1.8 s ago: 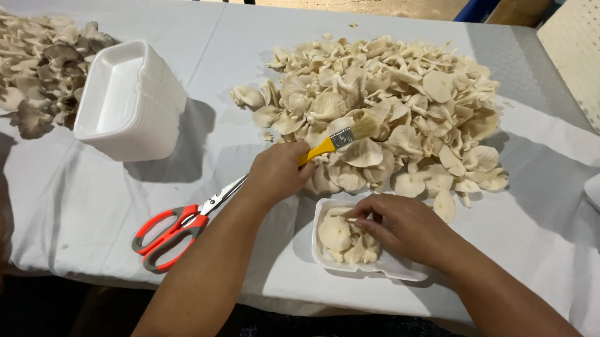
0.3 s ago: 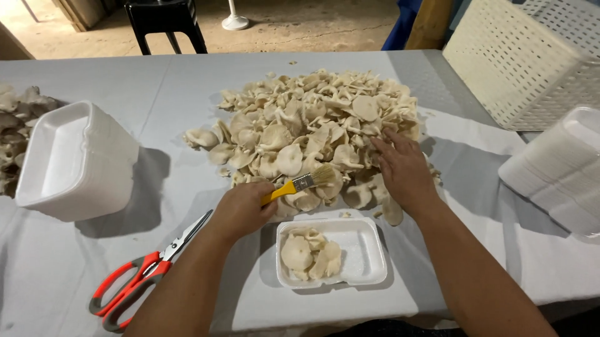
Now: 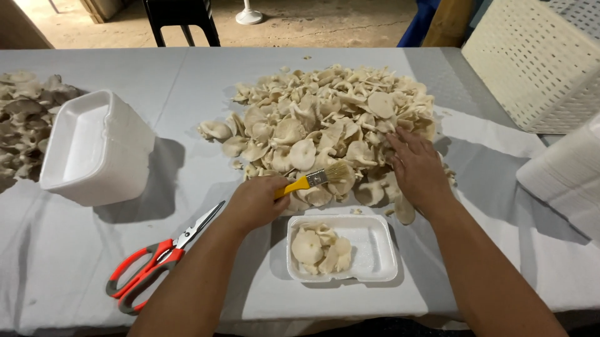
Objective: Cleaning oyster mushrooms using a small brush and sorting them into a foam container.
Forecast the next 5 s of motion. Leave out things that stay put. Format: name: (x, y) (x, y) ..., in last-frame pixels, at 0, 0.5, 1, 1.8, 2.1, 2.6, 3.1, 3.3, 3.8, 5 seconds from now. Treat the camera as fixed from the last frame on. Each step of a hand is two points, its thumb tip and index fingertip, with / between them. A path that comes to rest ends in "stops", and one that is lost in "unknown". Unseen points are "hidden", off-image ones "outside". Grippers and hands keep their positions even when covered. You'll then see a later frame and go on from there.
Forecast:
small yellow-handled brush: (306, 182) (305, 183) (305, 183) (308, 185) (318, 191) (314, 185) (305, 178) (303, 176) (304, 176) (316, 187)
small cream oyster mushroom: hidden hidden (385, 177) (380, 179) (356, 195) (357, 200) (369, 189) (375, 181) (366, 203) (356, 176)
left hand: (290, 197)/(289, 191) (290, 198)/(290, 187) (289, 198)/(290, 188) (290, 201)/(292, 191) (297, 205)/(299, 195) (293, 202)/(296, 188) (289, 194)/(288, 183) (286, 193)/(287, 183) (295, 200)/(293, 203) (297, 204)/(299, 192)
right hand: (393, 158)/(387, 135) (401, 154)/(399, 132) (394, 165)/(394, 151) (390, 170)/(388, 163) (368, 189)/(363, 182) (366, 189)/(361, 184) (379, 179)/(375, 172) (388, 170)/(385, 165) (375, 193)/(370, 189) (370, 181)/(371, 171)

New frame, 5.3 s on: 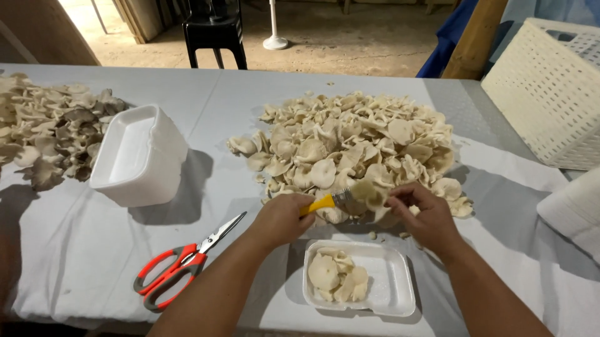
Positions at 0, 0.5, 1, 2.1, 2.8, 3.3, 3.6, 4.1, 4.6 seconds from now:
small cream oyster mushroom: (377, 198) (370, 213) (401, 234) (382, 241) (392, 230) (374, 191) (380, 189) (376, 191) (385, 185)
left hand: (315, 214)/(315, 205) (317, 221)/(317, 223) (315, 226)/(313, 231) (313, 222)/(312, 228) (311, 217)/(306, 226) (318, 217)/(317, 213) (314, 214)/(316, 205) (314, 216)/(315, 208) (310, 213)/(312, 202)
right hand: (388, 201)/(389, 193) (386, 214)/(384, 213) (416, 228)/(417, 231) (394, 234)/(396, 234) (404, 223)/(406, 227) (381, 207)/(381, 198) (391, 199)/(392, 193) (389, 202)/(390, 195) (399, 196)/(401, 189)

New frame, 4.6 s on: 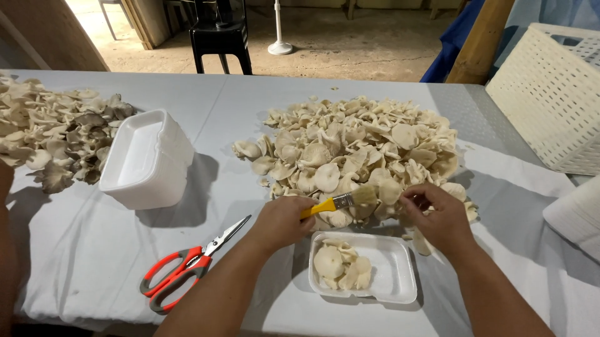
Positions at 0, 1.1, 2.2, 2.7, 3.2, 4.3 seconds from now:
small cream oyster mushroom: (389, 192) (390, 193) (392, 193) (377, 206) (392, 195) (376, 205)
left hand: (314, 219)/(316, 208) (310, 219)/(311, 211) (311, 218)/(312, 208) (318, 224)/(322, 212) (311, 215)/(315, 204) (314, 219)/(310, 224)
right hand: (403, 203)/(405, 196) (405, 204)/(406, 197) (405, 203)/(407, 194) (388, 213)/(389, 204) (407, 201)/(406, 194) (392, 213)/(386, 205)

